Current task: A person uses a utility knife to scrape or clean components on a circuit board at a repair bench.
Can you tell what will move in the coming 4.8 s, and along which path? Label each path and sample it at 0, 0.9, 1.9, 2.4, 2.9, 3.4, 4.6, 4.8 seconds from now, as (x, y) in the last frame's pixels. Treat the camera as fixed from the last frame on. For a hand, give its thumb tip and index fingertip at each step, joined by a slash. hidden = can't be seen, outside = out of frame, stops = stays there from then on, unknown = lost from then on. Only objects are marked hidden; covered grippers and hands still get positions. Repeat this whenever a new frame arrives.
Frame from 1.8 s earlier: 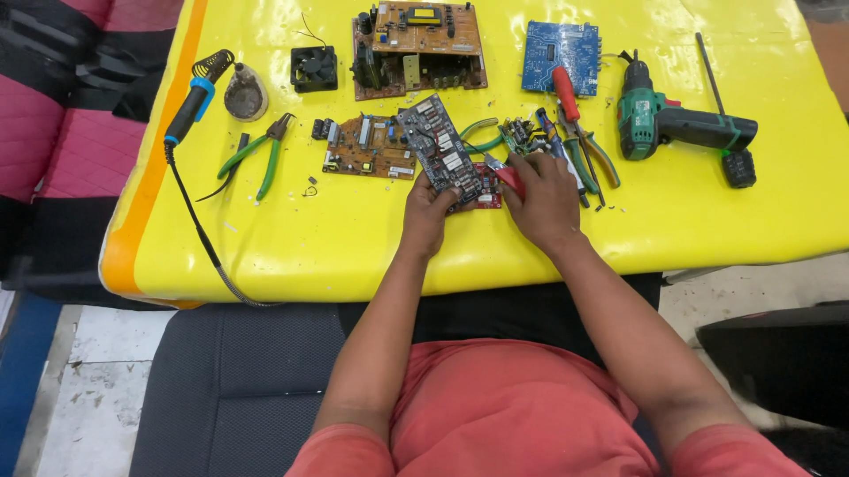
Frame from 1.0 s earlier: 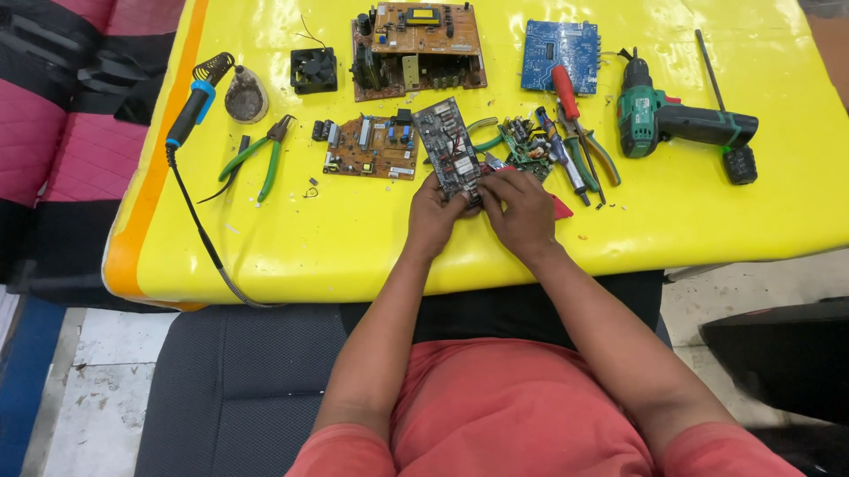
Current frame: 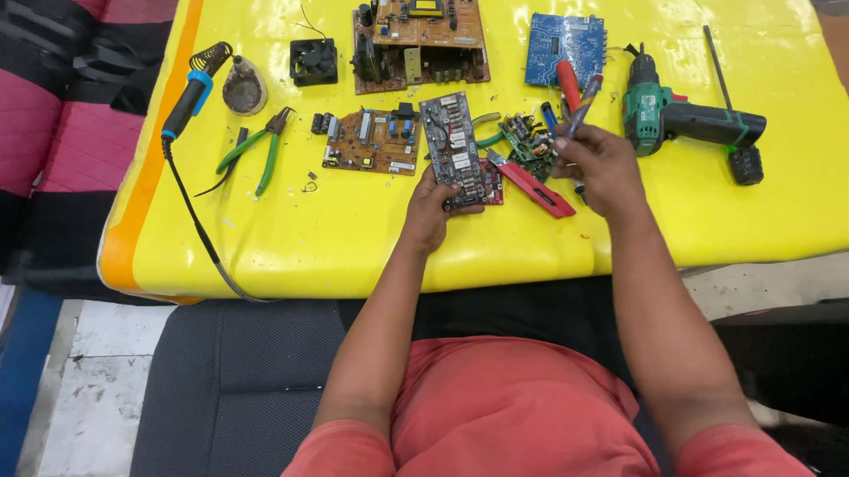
small screwdriver with blue and orange handle: (576, 121) (519, 185) (526, 181) (528, 184) (533, 181) (527, 185) stops
right hand: (558, 144)/(561, 133) (491, 185)/(499, 177) (499, 182)/(505, 178) (502, 181)/(509, 179) (508, 178)/(514, 175) (499, 185)/(508, 182) stops

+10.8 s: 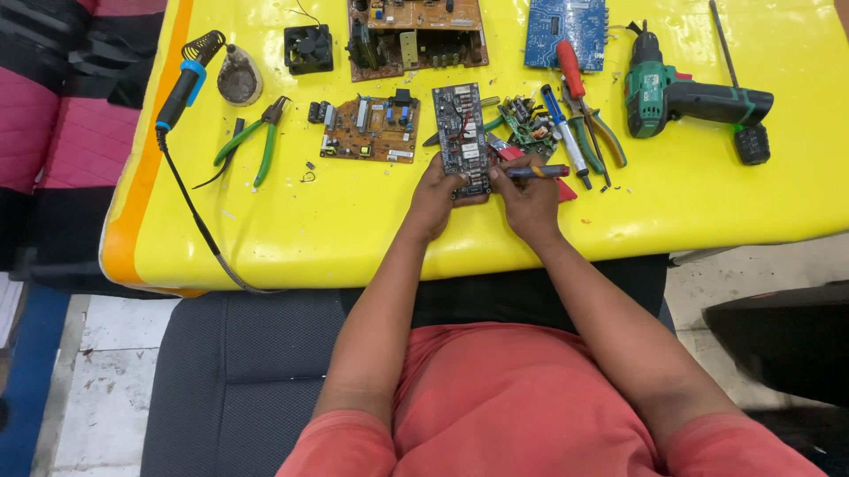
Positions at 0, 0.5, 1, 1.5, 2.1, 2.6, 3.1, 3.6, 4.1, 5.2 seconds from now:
small screwdriver with blue and orange handle: (521, 172) (523, 173) (523, 173) (524, 171) (528, 170) (532, 171) (510, 190) (518, 182) (524, 180) (530, 184)
right hand: (496, 169)/(506, 167) (499, 170)/(507, 167) (498, 168)/(507, 167) (497, 167)/(506, 166) (503, 165)/(512, 164) (506, 162)/(515, 157) (487, 173)/(490, 159) (493, 168)/(491, 162) (503, 167)/(500, 157) (499, 179)/(506, 173)

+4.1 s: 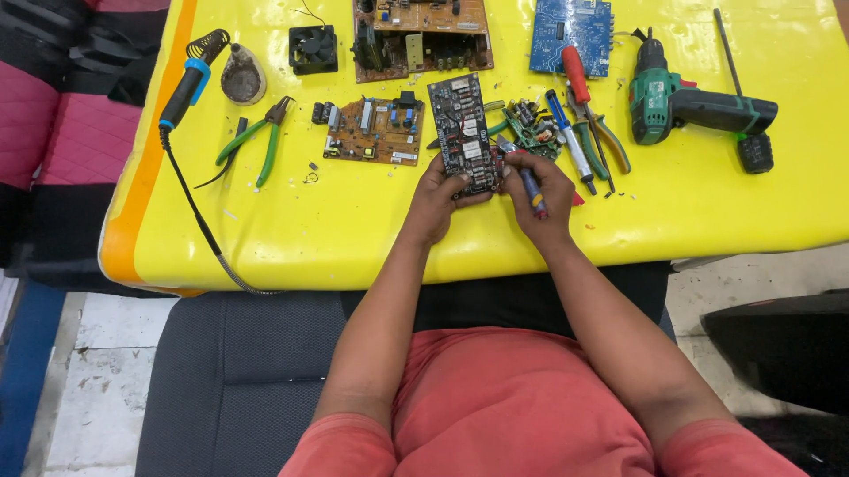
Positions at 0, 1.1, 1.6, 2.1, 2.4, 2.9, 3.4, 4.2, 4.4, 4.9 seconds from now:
dark rectangular circuit board: (463, 135) (479, 145) (480, 145) (472, 140) (474, 141) (466, 135) (464, 134) (474, 135) (467, 133) (475, 134)
small screwdriver with blue and orange handle: (531, 184) (536, 188) (537, 187) (544, 182) (538, 186) (531, 183) (511, 195) (518, 179) (530, 175) (529, 177)
right hand: (510, 171)/(506, 161) (505, 183)/(512, 176) (507, 183)/(516, 177) (509, 178)/(519, 172) (506, 181)/(515, 176) (501, 174)/(507, 162) (489, 178)/(489, 168) (498, 184)/(502, 163) (504, 174)/(505, 154) (508, 178)/(497, 167)

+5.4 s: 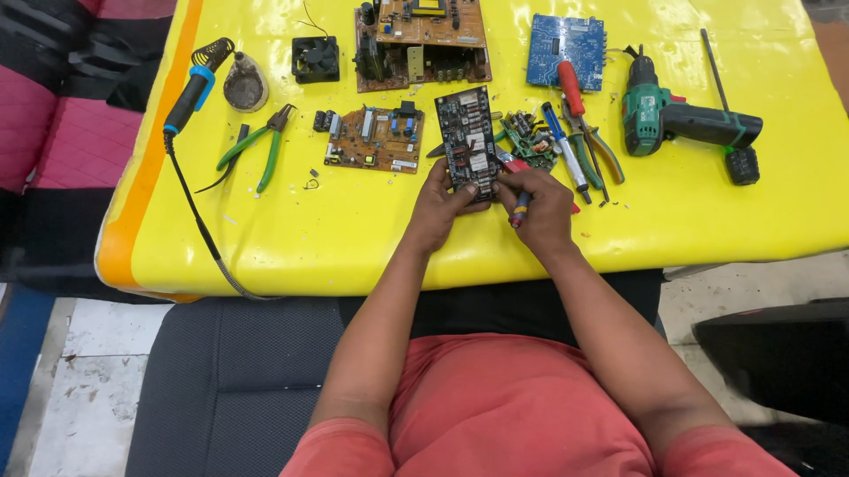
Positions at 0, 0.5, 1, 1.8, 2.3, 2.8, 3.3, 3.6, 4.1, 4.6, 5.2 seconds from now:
small screwdriver with blue and orange handle: (523, 200) (510, 194) (549, 185) (527, 193) (517, 203) (517, 203) (518, 201) (518, 200) (527, 186) (519, 198) (521, 192)
left hand: (475, 188)/(464, 156) (480, 193)/(469, 158) (460, 178)/(454, 154) stops
right hand: (499, 186)/(500, 175) (498, 203)/(503, 185) (549, 160)/(515, 169) (500, 192)/(497, 179) (493, 198)/(491, 183) (493, 196)/(493, 179) (493, 194)/(490, 178) (494, 193)/(492, 178) (502, 183)/(498, 170) (494, 194)/(493, 180) (493, 189)/(494, 174)

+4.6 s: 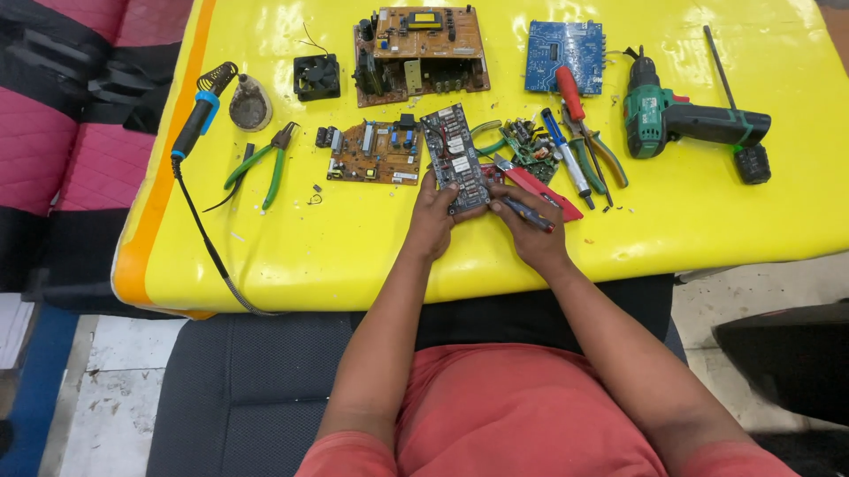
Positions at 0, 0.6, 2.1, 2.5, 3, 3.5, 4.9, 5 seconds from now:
dark rectangular circuit board: (454, 159) (452, 158) (438, 158) (435, 158) (443, 157) stops
red utility knife: (540, 189) (540, 189) (540, 189) (533, 184) (535, 177) (512, 197) (501, 214) (501, 215)
small screwdriver with blue and orange handle: (519, 208) (521, 201) (516, 164) (494, 187) (494, 187) hidden hidden hidden
right hand: (494, 204)/(492, 190) (493, 199)/(493, 184) (503, 181)/(517, 194) (525, 185)/(527, 167) (526, 179)/(519, 145) (498, 194)/(489, 165) (484, 193)/(483, 162) (483, 191)/(483, 162)

